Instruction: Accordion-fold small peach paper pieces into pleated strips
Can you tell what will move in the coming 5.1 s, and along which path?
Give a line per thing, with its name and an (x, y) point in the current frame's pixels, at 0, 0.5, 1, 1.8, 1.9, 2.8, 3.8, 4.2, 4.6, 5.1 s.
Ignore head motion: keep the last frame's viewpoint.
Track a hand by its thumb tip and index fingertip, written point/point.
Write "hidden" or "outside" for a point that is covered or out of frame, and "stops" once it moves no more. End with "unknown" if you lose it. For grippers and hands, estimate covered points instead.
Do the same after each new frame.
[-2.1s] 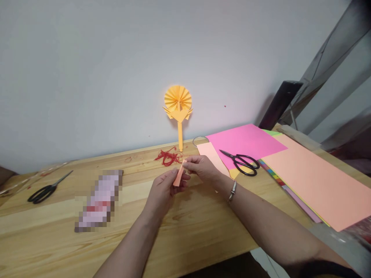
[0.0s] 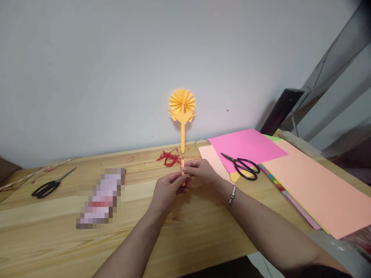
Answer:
left hand: (188, 175)/(189, 177) (187, 175)/(189, 177) (188, 175)/(189, 177) (182, 176)/(181, 179) (183, 176)/(181, 180) (189, 177)/(193, 179) (188, 177)/(192, 177) (188, 176)/(192, 177) (188, 173)/(186, 172) (184, 172)/(184, 173)
right hand: (183, 169)/(184, 174) (182, 169)/(184, 174) (182, 169)/(184, 175) (184, 165)/(181, 169) (184, 166)/(182, 170) (187, 167)/(191, 175) (186, 167)/(192, 175) (186, 166)/(191, 175) (185, 164)/(189, 172) (183, 166)/(186, 172)

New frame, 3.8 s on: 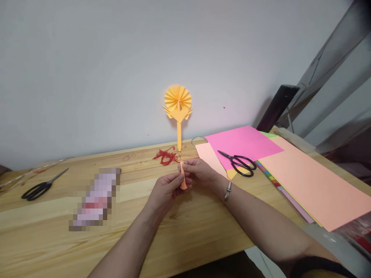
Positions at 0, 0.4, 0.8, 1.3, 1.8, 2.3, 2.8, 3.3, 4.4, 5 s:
left hand: (184, 175)/(188, 175) (184, 175)/(189, 175) (184, 171)/(183, 170) (180, 171)/(180, 172) (180, 174)/(181, 174) (183, 176)/(183, 178) (182, 173)/(185, 174) stops
right hand: (182, 165)/(188, 174) (182, 164)/(187, 173) (180, 162)/(185, 170) (178, 164)/(182, 171) (179, 162)/(174, 168) (180, 166)/(172, 169) (177, 165)/(171, 168) (176, 166)/(170, 168) (181, 161)/(178, 166) (179, 167)/(178, 164)

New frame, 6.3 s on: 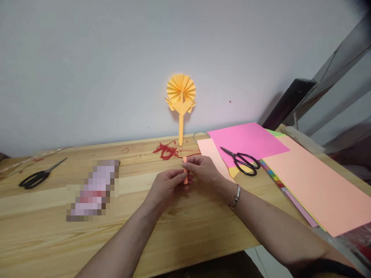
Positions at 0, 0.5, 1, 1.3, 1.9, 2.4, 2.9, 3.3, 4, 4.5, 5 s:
small pleated peach paper strip: (185, 170) (185, 169) (184, 169) (185, 170) (186, 174) (186, 175) (185, 179) (183, 174) (183, 174) (182, 172) (182, 171)
right hand: (181, 164)/(186, 168) (181, 166)/(184, 169) (181, 166)/(185, 168) (184, 165)/(185, 171) (187, 160)/(187, 170) (185, 162)/(189, 168) (183, 164)/(189, 170) (187, 160)/(188, 173) (186, 161)/(186, 168) stops

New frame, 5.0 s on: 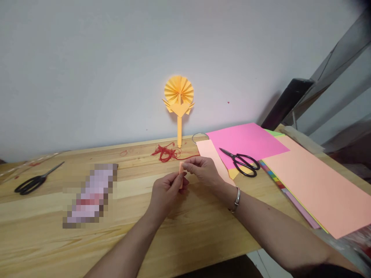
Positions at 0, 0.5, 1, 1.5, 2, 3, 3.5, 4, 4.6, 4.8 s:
small pleated peach paper strip: (181, 173) (182, 174) (182, 174) (183, 172) (183, 172) (182, 182) (181, 183) (182, 183) stops
right hand: (182, 165)/(184, 168) (183, 164)/(185, 169) (183, 164)/(185, 169) (183, 165)/(184, 170) (183, 164)/(187, 169) (183, 169)/(188, 162) (183, 169)/(188, 164) (183, 168)/(190, 163) (183, 168)/(189, 164) (184, 166)/(191, 161)

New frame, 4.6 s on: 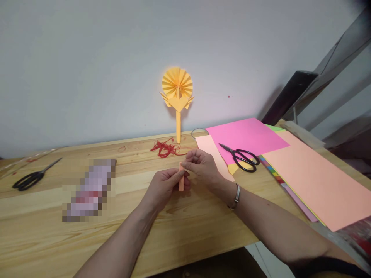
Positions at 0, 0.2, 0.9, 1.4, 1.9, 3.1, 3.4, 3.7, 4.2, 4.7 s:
small pleated peach paper strip: (181, 178) (182, 176) (182, 174) (184, 169) (185, 168) (187, 167) (184, 174) (183, 178) (186, 168) (184, 174)
left hand: (186, 170)/(188, 177) (183, 168)/(188, 175) (188, 170)/(190, 178) (191, 177)/(191, 182) (189, 174)/(191, 176) (190, 178)/(192, 180) (183, 170)/(188, 171) (185, 171)/(190, 175) (191, 176)/(193, 180) (184, 171)/(190, 172)
right hand: (181, 163)/(188, 159) (183, 161)/(190, 156) (183, 161)/(190, 156) (185, 159)/(192, 155) (186, 158)/(193, 154) (188, 154)/(195, 152) (184, 161)/(190, 158) (182, 165)/(187, 161) (186, 158)/(192, 155) (184, 161)/(190, 158)

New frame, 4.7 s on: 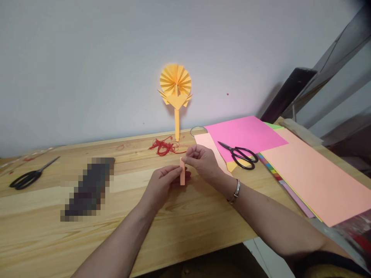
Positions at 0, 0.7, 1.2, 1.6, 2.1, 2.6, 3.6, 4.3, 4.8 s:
small pleated peach paper strip: (183, 171) (181, 174) (182, 174) (182, 173) (183, 171) (185, 166) (181, 175) (174, 165) (174, 165)
flat peach paper offcut: (214, 152) (214, 152) (214, 152) (214, 152) (214, 152) (214, 152) (214, 152) (207, 146) (208, 146)
left hand: (183, 168)/(188, 170) (185, 168)/(187, 176) (187, 170)/(183, 183) (185, 168)/(188, 174) (189, 173)/(187, 180) (191, 173)/(191, 177) (184, 169)/(184, 178) (175, 165)/(177, 164) (175, 165)/(176, 166)
right hand: (182, 159)/(189, 156) (176, 164)/(181, 168) (179, 162)/(184, 169) (180, 160)/(185, 166) (180, 161)/(185, 168) (184, 155)/(188, 161) (182, 158)/(187, 166) (207, 160)/(206, 160) (210, 159)/(207, 160)

